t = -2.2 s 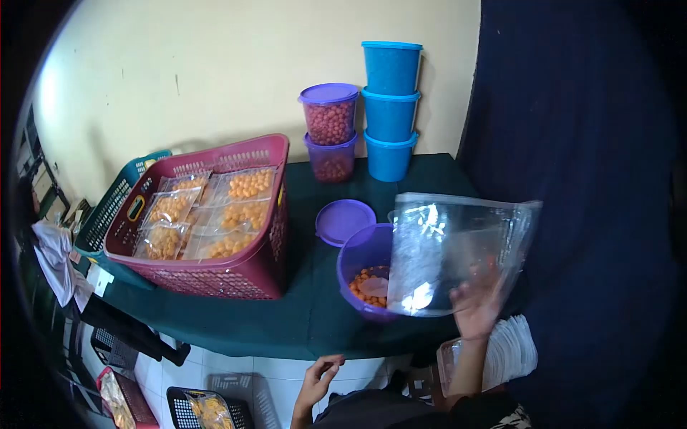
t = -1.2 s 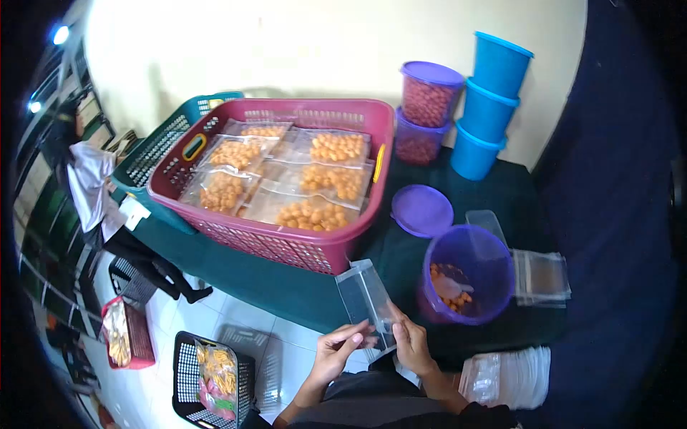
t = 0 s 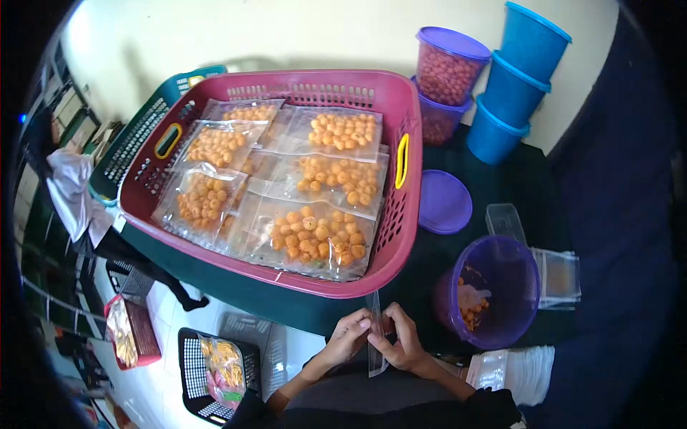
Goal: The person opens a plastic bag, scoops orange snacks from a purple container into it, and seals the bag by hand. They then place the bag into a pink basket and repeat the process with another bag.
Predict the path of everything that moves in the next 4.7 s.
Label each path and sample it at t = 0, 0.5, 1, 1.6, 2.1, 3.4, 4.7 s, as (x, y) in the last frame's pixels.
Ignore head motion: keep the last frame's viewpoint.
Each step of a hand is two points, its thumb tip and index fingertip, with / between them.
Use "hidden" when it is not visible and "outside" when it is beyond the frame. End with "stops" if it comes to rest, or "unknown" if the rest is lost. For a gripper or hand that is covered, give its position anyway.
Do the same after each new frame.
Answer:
clear zip plastic bag: (375, 330) (357, 342) (365, 349) (409, 366) (463, 389) (485, 394) (428, 343)
left hand: (364, 321)/(377, 325) (351, 333)/(356, 340) (359, 344)/(359, 352) (405, 367)/(403, 371) (460, 396)/(452, 393) (469, 397)/(461, 401) (413, 378)/(410, 375)
right hand: (370, 336)/(385, 326) (346, 346)/(366, 341) (351, 358)/(368, 356) (402, 380)/(409, 374) (473, 388)/(461, 401) (483, 397)/(482, 402) (424, 383)/(426, 380)

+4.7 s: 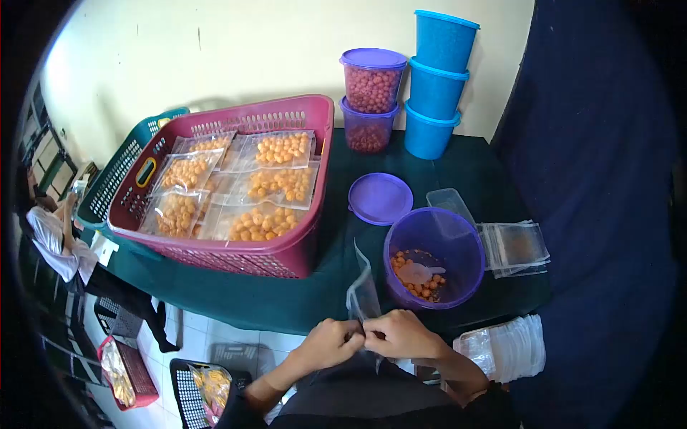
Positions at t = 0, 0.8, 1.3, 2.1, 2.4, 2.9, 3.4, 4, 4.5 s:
clear zip plastic bag: (364, 300) (429, 290) (426, 295) (378, 289) (375, 294) (395, 319) (405, 344) (385, 330) (363, 333)
left hand: (358, 336)/(357, 337) (377, 311)/(362, 301) (382, 306)/(363, 289) (320, 313)/(330, 285) (308, 325)/(334, 285) (333, 342)/(353, 315) (353, 331)/(405, 318) (384, 336)/(398, 316) (319, 342)/(391, 288)
right hand: (367, 339)/(372, 338) (475, 288)/(477, 291) (486, 286)/(483, 284) (456, 293)/(452, 294) (453, 292)/(450, 289) (459, 308)/(454, 300) (452, 324)/(449, 318) (437, 321)/(429, 318) (391, 361)/(386, 351)

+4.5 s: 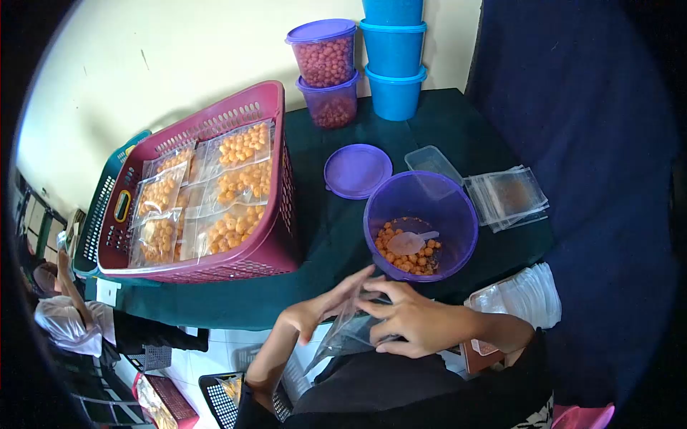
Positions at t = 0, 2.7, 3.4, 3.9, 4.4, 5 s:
clear zip plastic bag: (349, 327) hidden hidden (341, 248) (342, 251) (346, 253)
translucent plastic scoop: (409, 242) (403, 216) (394, 209) (393, 209) (398, 240) (408, 237)
right hand: (385, 352)/(379, 341) (424, 222)/(414, 208) (411, 219)/(408, 216) (406, 217)/(406, 210) (403, 238)/(407, 238) (413, 219)/(424, 224)

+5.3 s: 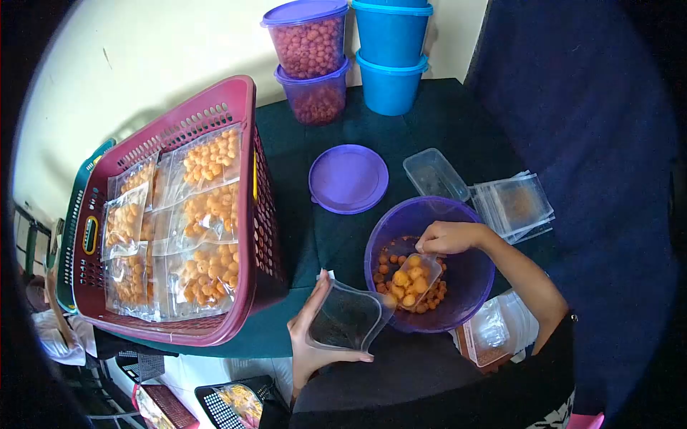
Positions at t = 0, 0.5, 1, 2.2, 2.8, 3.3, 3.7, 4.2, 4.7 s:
clear zip plastic bag: (348, 316) (359, 308) (358, 308) (354, 301) (338, 302) (344, 308) (344, 313) (324, 304) (332, 312)
translucent plastic scoop: (414, 278) (410, 280) (411, 275) (416, 239) (389, 255) (433, 280) (401, 280) (381, 264) (417, 271)
left hand: (370, 355)/(327, 284) (385, 343)/(341, 273) (382, 346)/(339, 277) (381, 342)/(330, 265) (363, 345)/(313, 268) (364, 351)/(321, 271) (364, 358)/(320, 274) (354, 349)/(294, 273) (362, 356)/(304, 279)
right hand: (422, 251)/(434, 255) (421, 258)/(432, 261) (423, 251)/(431, 259) (454, 254)/(461, 240) (405, 251)/(403, 246) (432, 267)/(437, 263) (412, 263)/(413, 263) (409, 246)/(405, 250) (436, 241)/(441, 245)

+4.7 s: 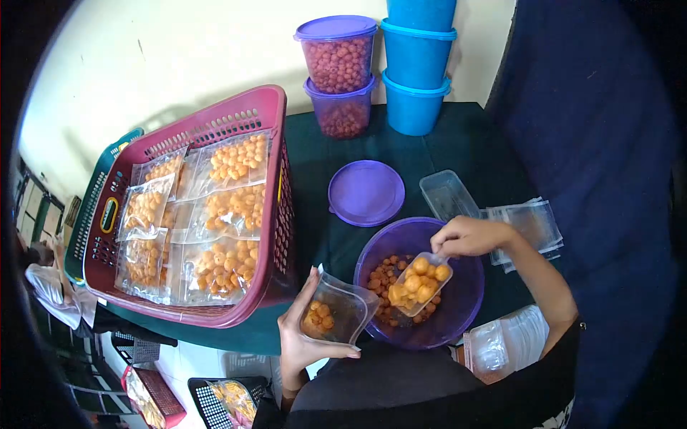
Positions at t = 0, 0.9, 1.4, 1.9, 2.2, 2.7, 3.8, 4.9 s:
clear zip plastic bag: (337, 311) (315, 327) (298, 367) (292, 375) (335, 387) (343, 399) (343, 390) (416, 402)
translucent plastic scoop: (421, 282) (409, 257) (403, 254) (413, 261) (430, 279) (397, 304) (398, 283) (457, 318)
left hand: (360, 356)/(315, 278) (326, 384)/(291, 285) (197, 387)/(274, 291) (166, 382)/(233, 299) (214, 414)/(274, 321) (262, 418)/(306, 344) (357, 428)/(310, 342) (453, 428)/(386, 371)
right hand: (441, 255)/(446, 260) (446, 265)/(454, 253) (417, 256)/(418, 248) (426, 262)/(425, 256) (438, 274)/(437, 267) (423, 292)/(419, 292) (425, 261)/(428, 270) (486, 283)/(477, 284)

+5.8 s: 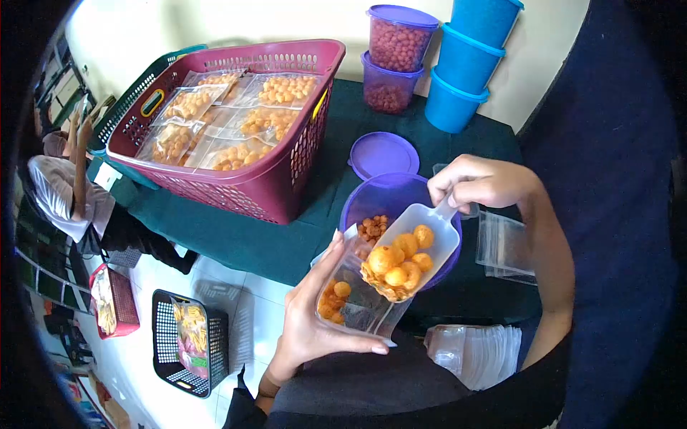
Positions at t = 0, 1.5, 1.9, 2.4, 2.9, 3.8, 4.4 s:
clear zip plastic bag: (354, 292) (308, 243) (355, 233) (358, 331) (364, 278) (414, 186) (383, 190)
translucent plastic scoop: (412, 251) (399, 244) (401, 243) (404, 241) (404, 241) hidden hidden
left hand: (384, 347)/(343, 243) (188, 177)/(311, 131) (237, 174)/(356, 123) (327, 217)/(367, 208) (307, 294)/(344, 260) (331, 235)/(338, 203) (373, 264)/(370, 236)
right hand: (453, 202)/(454, 210) (424, 235)/(426, 228) (421, 233)/(403, 223) (386, 294)/(358, 275) (410, 265)/(380, 265) (416, 257)/(415, 224) (395, 270)/(397, 228)

